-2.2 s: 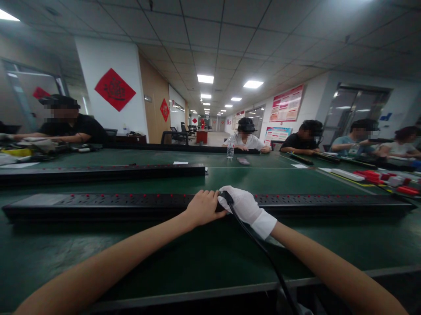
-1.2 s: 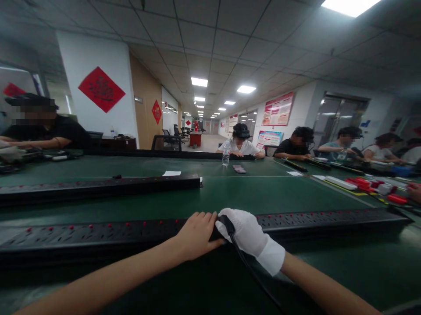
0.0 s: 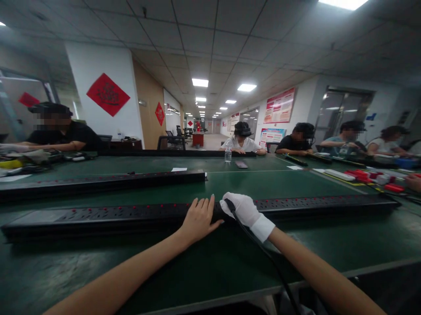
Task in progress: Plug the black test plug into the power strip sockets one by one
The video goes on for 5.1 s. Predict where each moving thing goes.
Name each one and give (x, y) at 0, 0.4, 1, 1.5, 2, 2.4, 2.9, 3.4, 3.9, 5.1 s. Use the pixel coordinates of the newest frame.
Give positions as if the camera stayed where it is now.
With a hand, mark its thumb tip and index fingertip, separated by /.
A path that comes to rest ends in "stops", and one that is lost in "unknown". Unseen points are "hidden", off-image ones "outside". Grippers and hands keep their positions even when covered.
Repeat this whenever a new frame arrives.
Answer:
black test plug with cable: (230, 205) (232, 204) (230, 203) (230, 203) (232, 203) (245, 199) (249, 197) (234, 190) (240, 194) (235, 200)
left hand: (223, 217)/(217, 194) (222, 218)/(217, 197) (222, 217)/(217, 196) (215, 216)/(210, 197) (213, 212)/(203, 202) (228, 210)/(213, 201) (231, 209)/(220, 191) (233, 211)/(222, 200) stops
right hand: (224, 199)/(226, 199) (225, 199)/(226, 199) (223, 201)/(227, 200) (225, 200)/(228, 200) (225, 201)/(229, 200) (237, 198)/(239, 197) (242, 191)/(241, 192) (229, 192)/(227, 191) (231, 191)/(226, 189) (228, 197)/(226, 196)

